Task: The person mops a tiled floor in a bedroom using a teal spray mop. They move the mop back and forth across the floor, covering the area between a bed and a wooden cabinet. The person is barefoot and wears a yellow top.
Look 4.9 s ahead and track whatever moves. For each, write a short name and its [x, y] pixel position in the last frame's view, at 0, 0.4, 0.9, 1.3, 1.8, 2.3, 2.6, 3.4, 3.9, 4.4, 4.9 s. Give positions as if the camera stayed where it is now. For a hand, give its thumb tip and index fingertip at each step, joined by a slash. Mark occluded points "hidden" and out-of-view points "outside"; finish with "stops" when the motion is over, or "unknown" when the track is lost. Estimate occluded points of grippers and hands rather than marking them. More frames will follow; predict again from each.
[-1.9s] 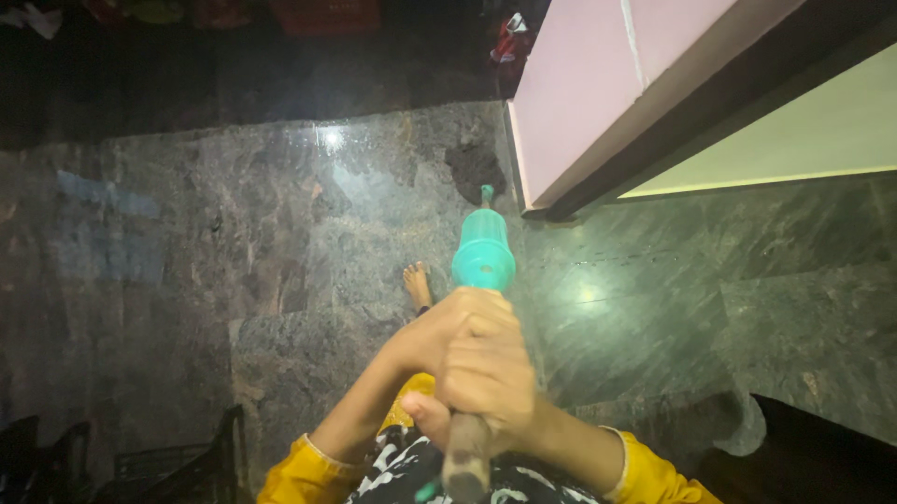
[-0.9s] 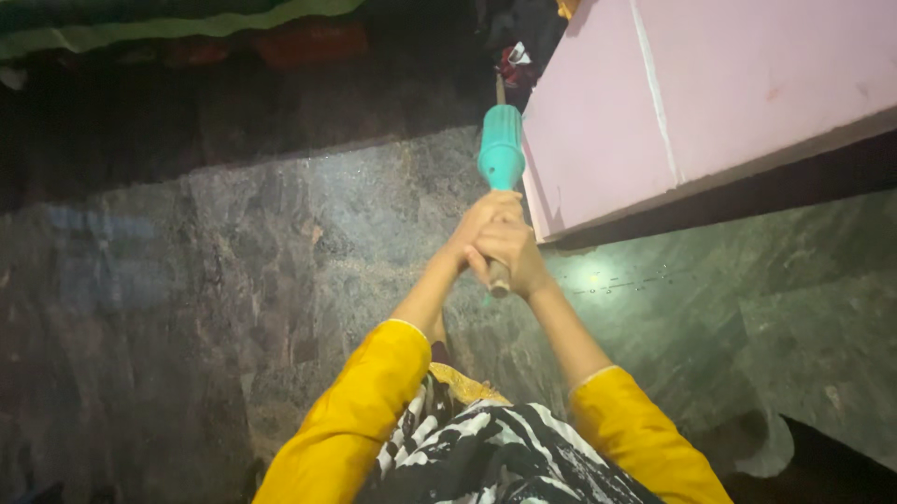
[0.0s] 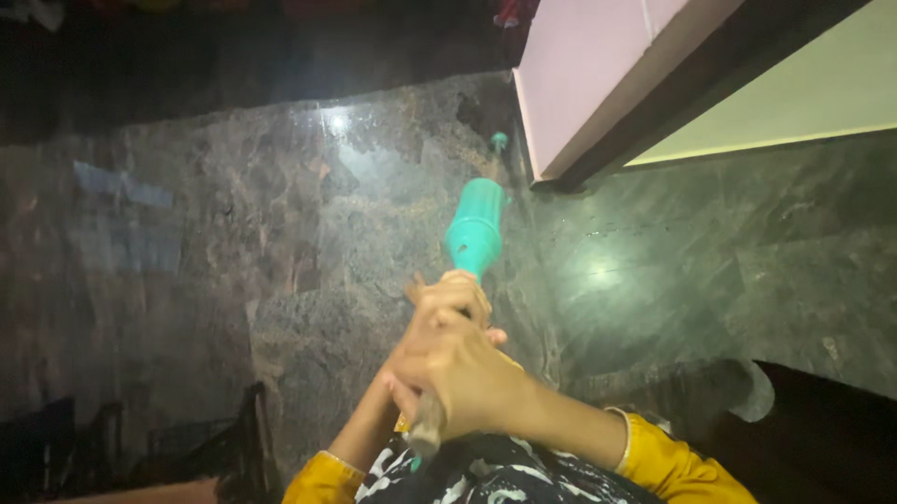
teal floor mop: [475, 228] [494, 331] [532, 299] [624, 200] [527, 149] [497, 180] [493, 188] [484, 167] [473, 74] [479, 39] [622, 111]
left hand: [506, 345]/[466, 332] [531, 463]/[508, 454] [620, 397]/[611, 366] [769, 281]/[768, 263] [600, 188]/[581, 196] [558, 237]/[543, 242] [572, 235]/[562, 234] [636, 197]/[607, 205] [603, 109]/[584, 92] [565, 79]/[556, 80] [749, 136]/[741, 121]
right hand: [395, 398]/[414, 389] outside [624, 486]/[633, 448] [891, 310]/[829, 303] outside [707, 250]/[678, 212] [626, 277]/[607, 232] [690, 216]/[670, 226] [654, 56]/[649, 87] [580, 51]/[582, 78] [806, 112]/[779, 120]

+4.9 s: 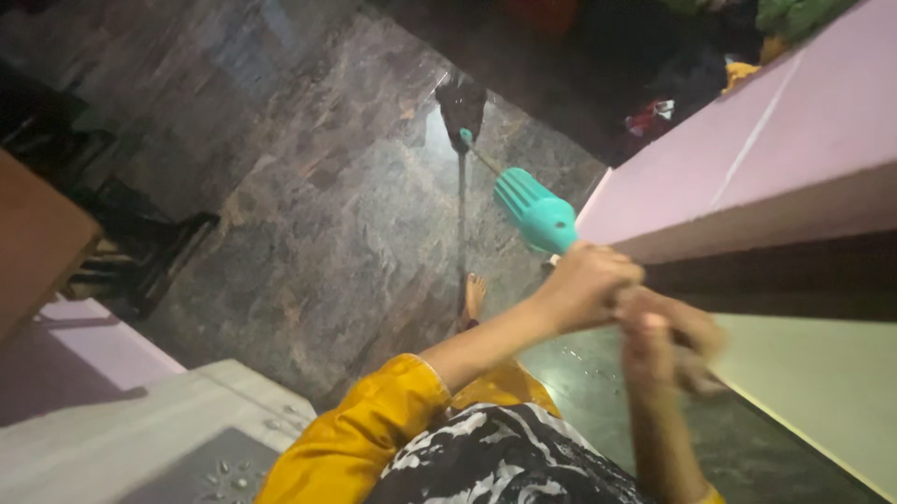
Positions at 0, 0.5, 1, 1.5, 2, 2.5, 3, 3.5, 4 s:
teal floor mop: [535, 210] [569, 271] [610, 254] [499, 179] [362, 111] outside outside outside outside
left hand: [625, 309]/[623, 289] [730, 365]/[735, 336] [823, 380]/[832, 355] [629, 276]/[634, 262] [479, 189]/[471, 175] [349, 10]/outside outside outside [330, 59]/[322, 33]
right hand: [658, 311]/[641, 307] [854, 414]/[810, 394] [896, 416]/[845, 399] [651, 293]/[630, 303] [482, 177]/[480, 199] outside/[335, 8] outside outside [291, 32]/[303, 46]

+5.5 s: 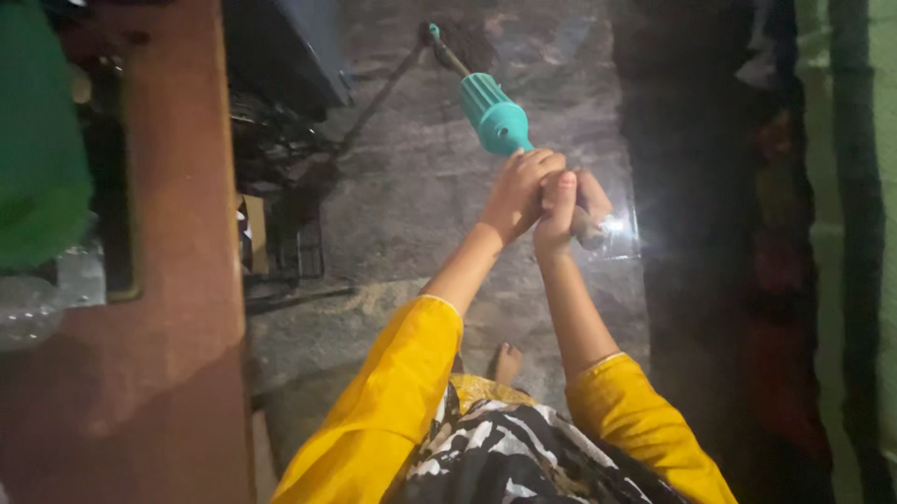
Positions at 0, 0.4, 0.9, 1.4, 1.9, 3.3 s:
teal floor mop: [493, 115] [493, 130] [566, 295] [618, 446] [501, 314] outside
left hand: [563, 180]/[557, 175] [551, 196]/[547, 192] [668, 416]/[668, 395] outside [617, 427]/[613, 415] outside
right hand: [569, 174]/[553, 190] [554, 191]/[538, 198] [722, 431]/[695, 439] outside [658, 458]/[639, 470] outside

